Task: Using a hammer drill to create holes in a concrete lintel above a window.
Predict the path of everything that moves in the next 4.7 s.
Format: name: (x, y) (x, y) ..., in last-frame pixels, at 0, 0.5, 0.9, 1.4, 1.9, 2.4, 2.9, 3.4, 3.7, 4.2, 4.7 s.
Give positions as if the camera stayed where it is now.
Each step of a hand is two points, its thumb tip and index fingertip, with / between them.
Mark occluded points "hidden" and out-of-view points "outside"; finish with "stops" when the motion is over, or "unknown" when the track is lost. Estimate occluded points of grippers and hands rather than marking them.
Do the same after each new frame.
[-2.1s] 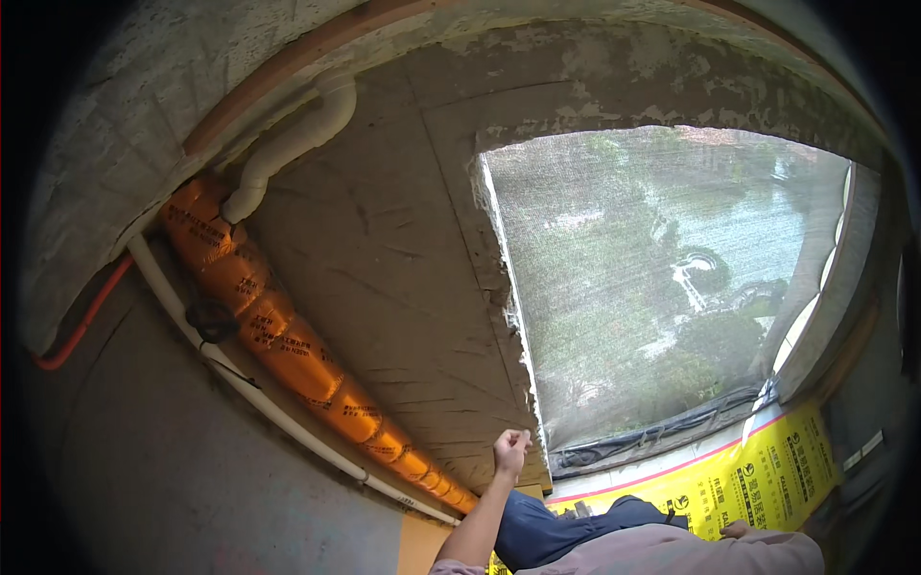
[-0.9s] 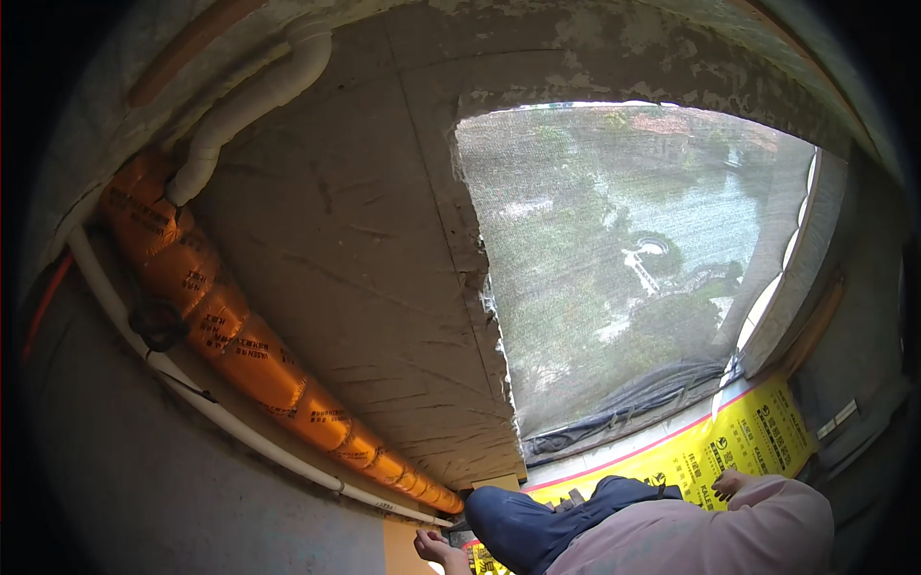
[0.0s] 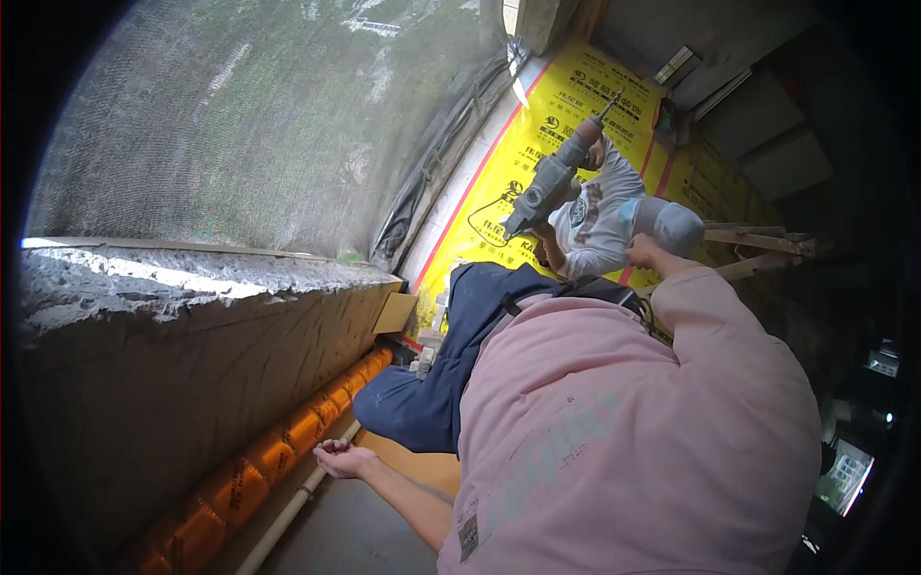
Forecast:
grey hammer drill: (551, 180) (551, 180) (542, 197) (527, 170) (492, 140) (528, 113) (522, 151) (507, 159) (490, 166) (476, 155) (459, 145)
white power strip with cord: hidden hidden hidden hidden hidden hidden (469, 260) (426, 262) (372, 296) (416, 429) (450, 340)
left hand: (312, 448)/(323, 445) (461, 262)/(451, 247) (531, 250)/(510, 214) (533, 234)/(513, 222) (521, 181)/(522, 198) (488, 236)/(491, 253) (479, 250)/(486, 245) (450, 248)/(452, 250) (426, 293)/(434, 286) (448, 403)/(448, 400) (459, 340)/(446, 340)
right hand: (624, 254)/(629, 259) (565, 231)/(570, 236) (551, 263)/(554, 265) (542, 272)/(536, 246) (539, 238)/(533, 211) (574, 101)/(566, 95) (571, 117)/(561, 116) (549, 137)/(538, 131) (532, 143)/(526, 138) (521, 128)/(508, 125) (505, 114)/(498, 112)

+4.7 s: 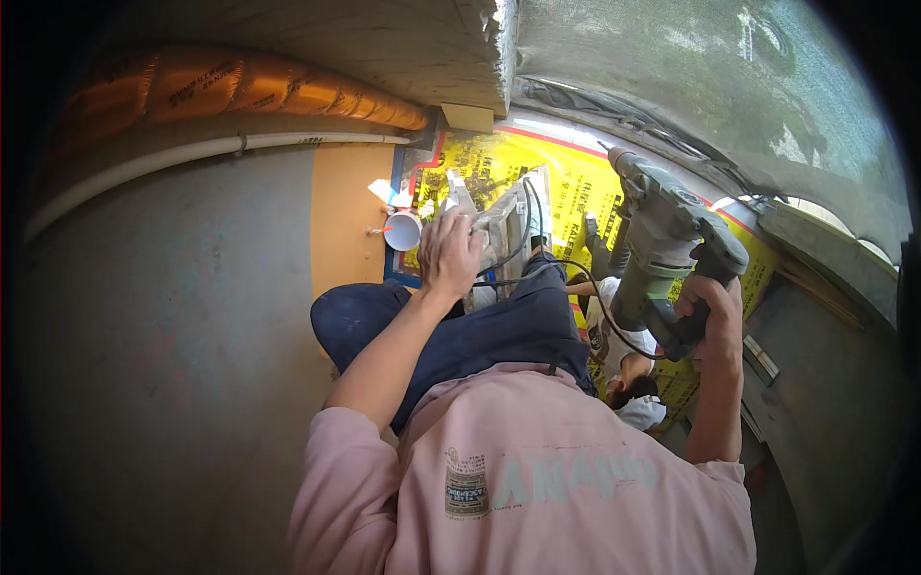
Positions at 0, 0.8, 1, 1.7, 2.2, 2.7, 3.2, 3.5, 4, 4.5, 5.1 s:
grey hammer drill: (665, 234) (635, 228) (599, 240) (477, 272) (495, 252) (446, 220) outside hidden hidden hidden hidden
left hand: (471, 239)/(466, 226) (594, 257)/(589, 222) (537, 221)/(536, 197) (463, 231)/(459, 222) (447, 227)/(471, 199) (412, 185)/(402, 160) (86, 344)/(55, 269) unknown
right hand: (697, 279)/(698, 266) (719, 363)/(708, 302) (713, 407)/(710, 358) (574, 374)/(564, 344) (563, 362)/(555, 343) (540, 397)/(534, 362) (839, 247)/(801, 157) (742, 99)/(630, 4) (446, 77)/(248, 144) (316, 138)/(244, 169) (243, 187)/(219, 170)

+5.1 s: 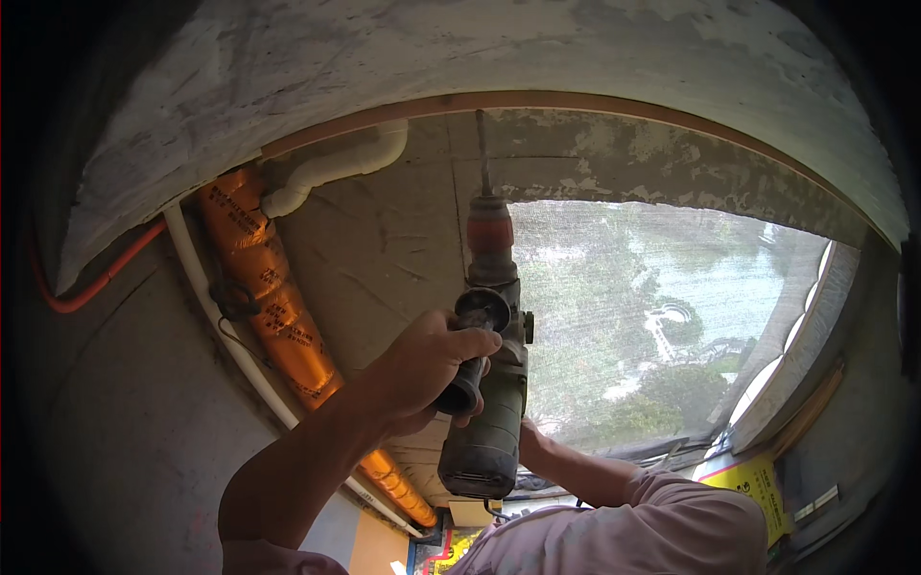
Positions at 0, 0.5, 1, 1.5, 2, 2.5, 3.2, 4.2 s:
left hand: (500, 339)/(486, 340) (479, 335)/(481, 341) (490, 344)/(491, 352) (482, 340)/(482, 344) (485, 338)/(483, 334) (423, 359)/(436, 335) (517, 436)/(508, 410) (507, 447)/(497, 417)
right hand: (496, 396)/(470, 406) (487, 392)/(460, 403) (492, 400)/(469, 410) (488, 396)/(468, 405) (493, 390)/(472, 397) (495, 384)/(473, 389) (497, 383)/(481, 387) unknown

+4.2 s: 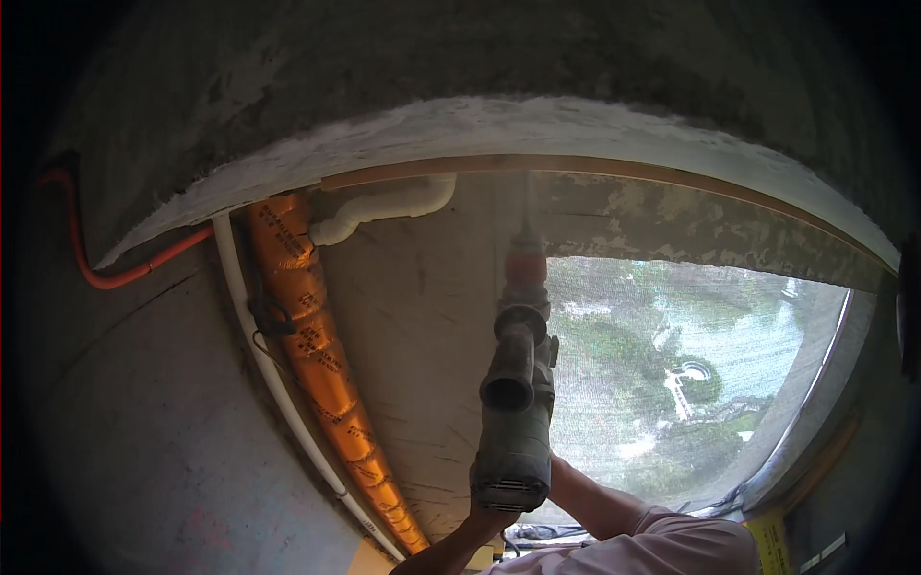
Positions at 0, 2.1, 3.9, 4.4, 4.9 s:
grey hammer drill: (520, 381) (523, 375) (528, 367) stops
left hand: (522, 486)/(517, 456) (531, 486)/(508, 450) (540, 480)/(517, 444) (542, 480)/(515, 441) (542, 489)/(506, 444)

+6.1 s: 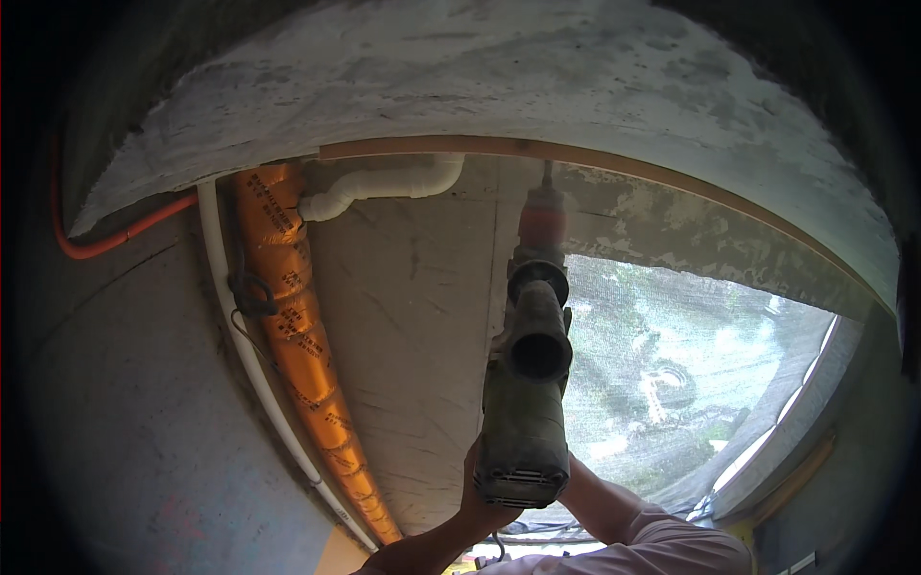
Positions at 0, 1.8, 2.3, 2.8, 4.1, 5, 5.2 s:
grey hammer drill: (530, 359) (518, 379) (516, 396) (517, 341) (519, 388) (517, 503) (522, 530)
left hand: (532, 488)/(503, 438) (517, 492)/(501, 456) (515, 494)/(512, 471) (523, 461)/(510, 430) (523, 490)/(511, 469) (481, 523)/(469, 527) (486, 540)/(484, 537)
right hand: (523, 409)/(501, 410) (502, 427)/(486, 425) unknown

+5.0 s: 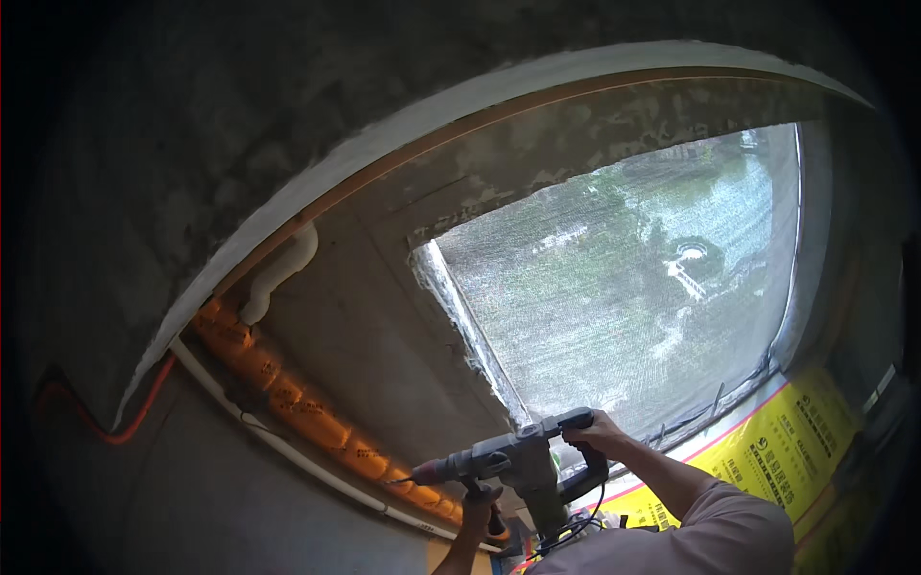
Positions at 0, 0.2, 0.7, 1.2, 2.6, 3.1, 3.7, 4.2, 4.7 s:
grey hammer drill: (518, 463) (543, 483) (546, 501) (547, 508) (581, 506) (613, 483) (623, 490) (670, 449) (725, 301)
left hand: (500, 491)/(491, 497) (524, 502)/(523, 500) (523, 506)/(520, 503) (547, 521)/(547, 513) (575, 519)/(584, 507) (625, 487)/(622, 471) (610, 501)/(605, 483) (638, 451)/(625, 436) (713, 319)/(691, 319)
right hand: (563, 436)/(564, 432) (587, 476)/(581, 473) (591, 502)/(587, 495) (591, 516)/(588, 507) (622, 524)/(620, 513) (671, 471)/(657, 462) (677, 495)/(674, 481) (718, 443)/(711, 435) (772, 313)/(761, 311)

